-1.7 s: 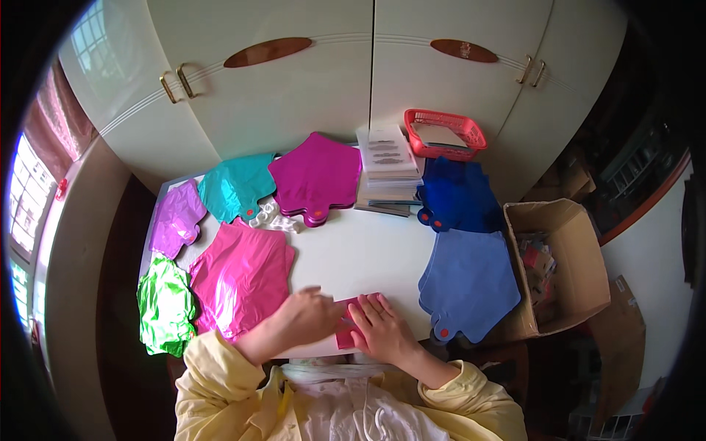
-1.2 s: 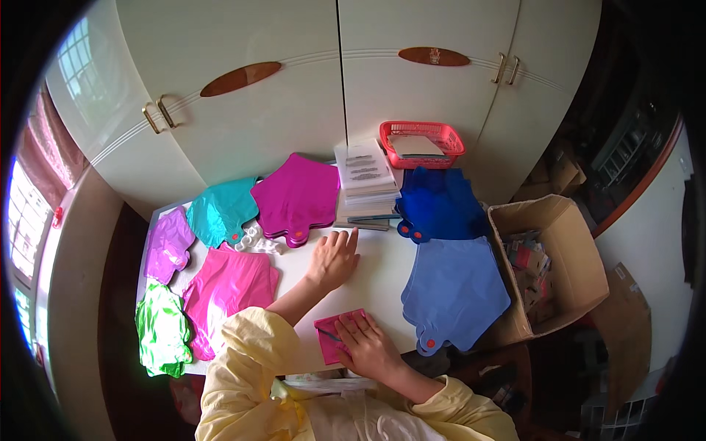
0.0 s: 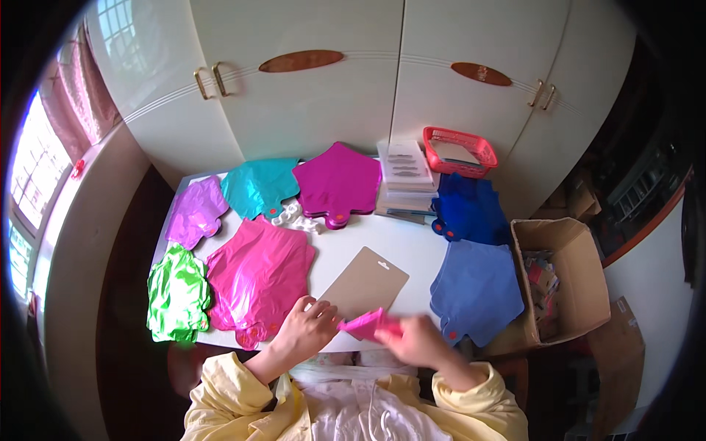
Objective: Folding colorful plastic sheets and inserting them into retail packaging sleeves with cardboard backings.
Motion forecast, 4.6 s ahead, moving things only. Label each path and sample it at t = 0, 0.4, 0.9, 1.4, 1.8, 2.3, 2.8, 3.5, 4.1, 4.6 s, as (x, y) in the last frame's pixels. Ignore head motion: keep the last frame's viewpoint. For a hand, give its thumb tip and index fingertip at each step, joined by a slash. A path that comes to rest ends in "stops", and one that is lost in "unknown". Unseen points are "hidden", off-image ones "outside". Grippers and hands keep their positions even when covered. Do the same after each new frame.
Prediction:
folded pink foil balloon: (367, 324) (355, 302) (353, 307) (353, 306) (355, 309) (353, 310) (357, 304) (349, 301) (362, 304) (360, 304)
small white ribbon coil: hidden hidden hidden hidden hidden hidden hidden (288, 217) (356, 278) (357, 276)
left hand: (330, 329)/(335, 322) (327, 349)/(324, 331) (341, 358)/(348, 333) (341, 358)/(353, 332) (342, 360)/(356, 334) (341, 366)/(358, 338) (369, 369)/(373, 330) (374, 362)/(372, 332) (372, 362)/(380, 329) (369, 362)/(377, 328)
right hand: (377, 333)/(379, 324) (354, 301)/(351, 286) (350, 309)/(350, 288) (353, 308)/(360, 294) (346, 300)/(337, 278) (344, 302)/(338, 272) (357, 238)/(352, 215) (292, 221)/(293, 217) (362, 281)/(364, 278) (392, 290)/(392, 276)

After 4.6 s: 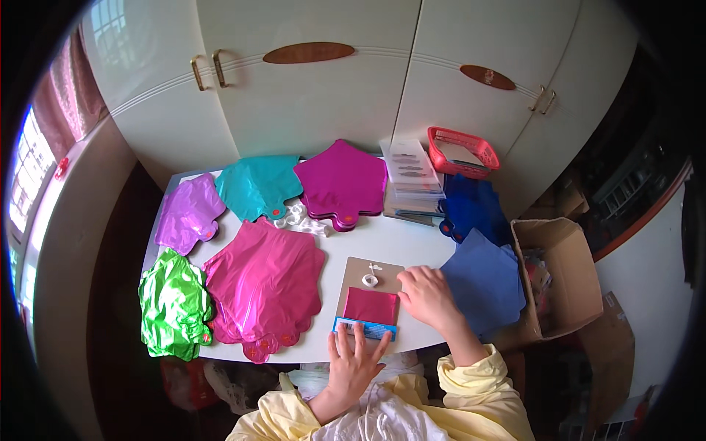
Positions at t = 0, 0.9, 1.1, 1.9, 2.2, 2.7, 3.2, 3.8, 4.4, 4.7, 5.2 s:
right hand: (404, 292)/(403, 278) (383, 280)/(381, 268) (369, 275)/(372, 268) (372, 297)/(368, 292) (367, 301)/(362, 300) (364, 292)/(365, 301) (366, 298)/(378, 293) (348, 276)/(347, 249) (364, 284)/(371, 285) (359, 293)/(364, 294) (349, 294)/(349, 276)

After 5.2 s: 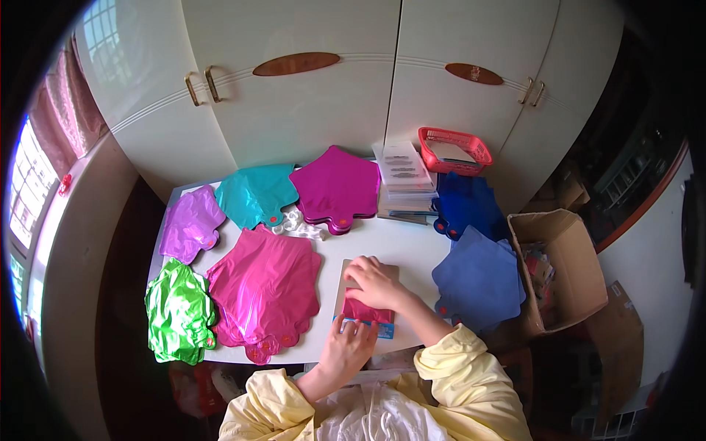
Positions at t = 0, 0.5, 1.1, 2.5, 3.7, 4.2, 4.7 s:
folded pink foil balloon: (367, 308) (363, 307) (361, 305) (370, 305) (355, 319) (367, 323) (368, 318)
cardboard backing card with blue flap: (367, 298) (366, 299) (362, 296) (368, 296) (358, 309) (367, 313) (369, 307)
clear plastic sleeve with printed text: hidden hidden hidden (409, 198) (407, 252) (401, 255) (385, 263)
left hand: (365, 339)/(373, 322) (361, 338)/(370, 321) (364, 336)/(370, 324) (369, 331)/(369, 325) (351, 347)/(356, 338) (356, 352)/(364, 344) (359, 346)/(368, 336)
right hand: (348, 296)/(347, 278) (340, 278)/(339, 254) (319, 232)/(320, 232) (406, 203)/(416, 207) (401, 282)/(398, 275) (387, 283)/(387, 281) (378, 293)/(376, 291)

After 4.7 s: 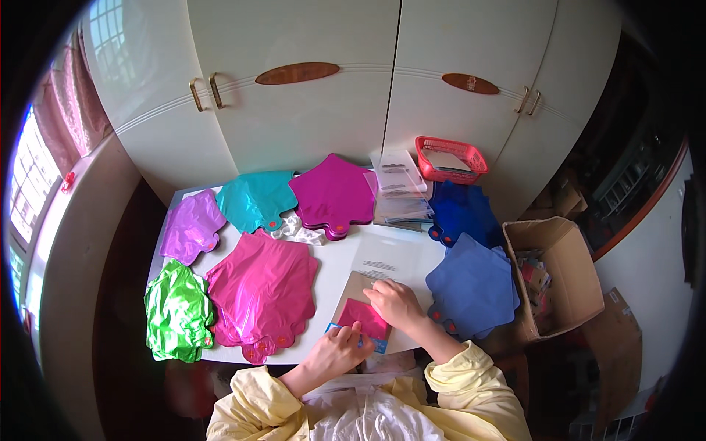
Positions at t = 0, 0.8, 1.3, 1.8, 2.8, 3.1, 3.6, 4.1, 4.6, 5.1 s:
folded pink foil balloon: (363, 321) (370, 295) (373, 291) (375, 294) (368, 296) stops
cardboard backing card with blue flap: (364, 311) (370, 288) (375, 284) (377, 281) (370, 280) stops
clear plastic sleeve with printed text: (381, 268) (377, 268) (379, 268) (379, 270) (369, 271) stops
left hand: (354, 348)/(363, 339) (360, 322)/(369, 312) (363, 325)/(371, 310) (338, 319)/(333, 307) (336, 316)/(333, 319) (346, 319)/(338, 314) (345, 320)/(335, 318) (336, 316)/(337, 314) (334, 315)/(336, 317) (345, 321)/(343, 319)
right hand: (374, 298)/(372, 295) (387, 282)/(392, 266) (388, 319)/(381, 304) (394, 321)/(388, 314) (389, 321)/(385, 311) (388, 322)/(384, 313) (381, 319)/(382, 313) stops

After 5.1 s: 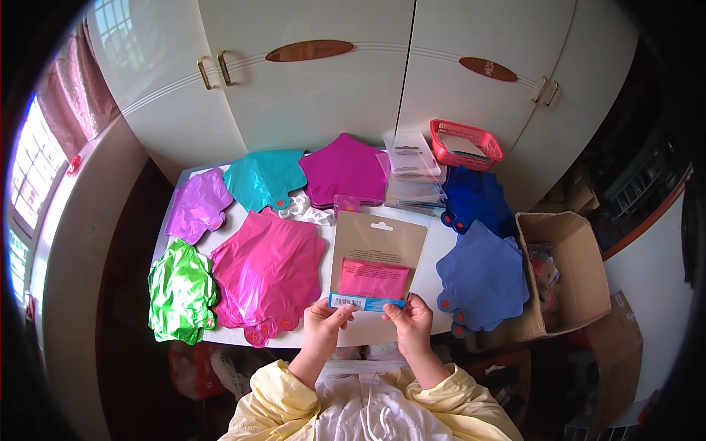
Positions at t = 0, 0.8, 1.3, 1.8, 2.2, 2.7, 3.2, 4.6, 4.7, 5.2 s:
folded pink foil balloon: (373, 280) (369, 277) (353, 296) (343, 330) (339, 337) (348, 349) (346, 352) (365, 299) stops
cardboard backing card with blue flap: (376, 261) (372, 257) (358, 279) (353, 316) (350, 326) (364, 340) (362, 344) (369, 288) stops
clear plastic sleeve with printed text: (376, 258) (372, 258) (358, 279) (354, 316) (350, 326) (365, 340) (362, 344) (367, 291) stops
left hand: (351, 305)/(349, 303) (347, 303)/(346, 304) (340, 319)/(343, 318) (323, 347)/(324, 347) (320, 351)/(319, 353) (327, 355)/(326, 355) (326, 356)/(327, 352) (326, 334)/(321, 314) (322, 332)/(321, 309) (345, 327)/(354, 317)
right hand: (386, 304)/(390, 296) (387, 304)/(385, 304) (387, 304)/(405, 280) (404, 300)/(398, 299) (399, 318)/(399, 313) (417, 341)/(383, 338) (422, 334)/(379, 342) (400, 267)/(401, 267) (397, 259)/(398, 257) (396, 292)/(389, 291)

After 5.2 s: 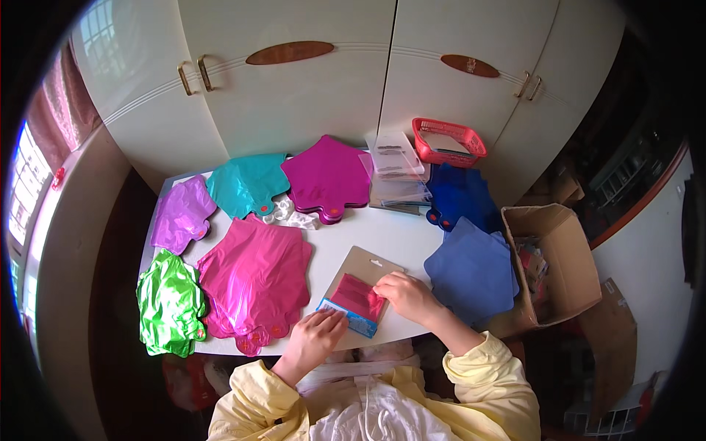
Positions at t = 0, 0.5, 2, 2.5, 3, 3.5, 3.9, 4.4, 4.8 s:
left hand: (337, 331)/(345, 319) (355, 325)/(363, 313) (361, 321)/(363, 308) (352, 322)/(360, 305) (353, 320)/(355, 312) (350, 320)/(352, 316) (349, 323)/(351, 315) (353, 325)/(355, 317) (356, 324)/(354, 317)
right hand: (386, 293)/(378, 292) (406, 203)/(400, 194) (390, 199)/(390, 196) (398, 197)/(390, 197) (386, 245)/(381, 238) (366, 391)/(365, 366) (363, 386)/(365, 362) (367, 365)/(378, 346) (383, 349)/(383, 333)

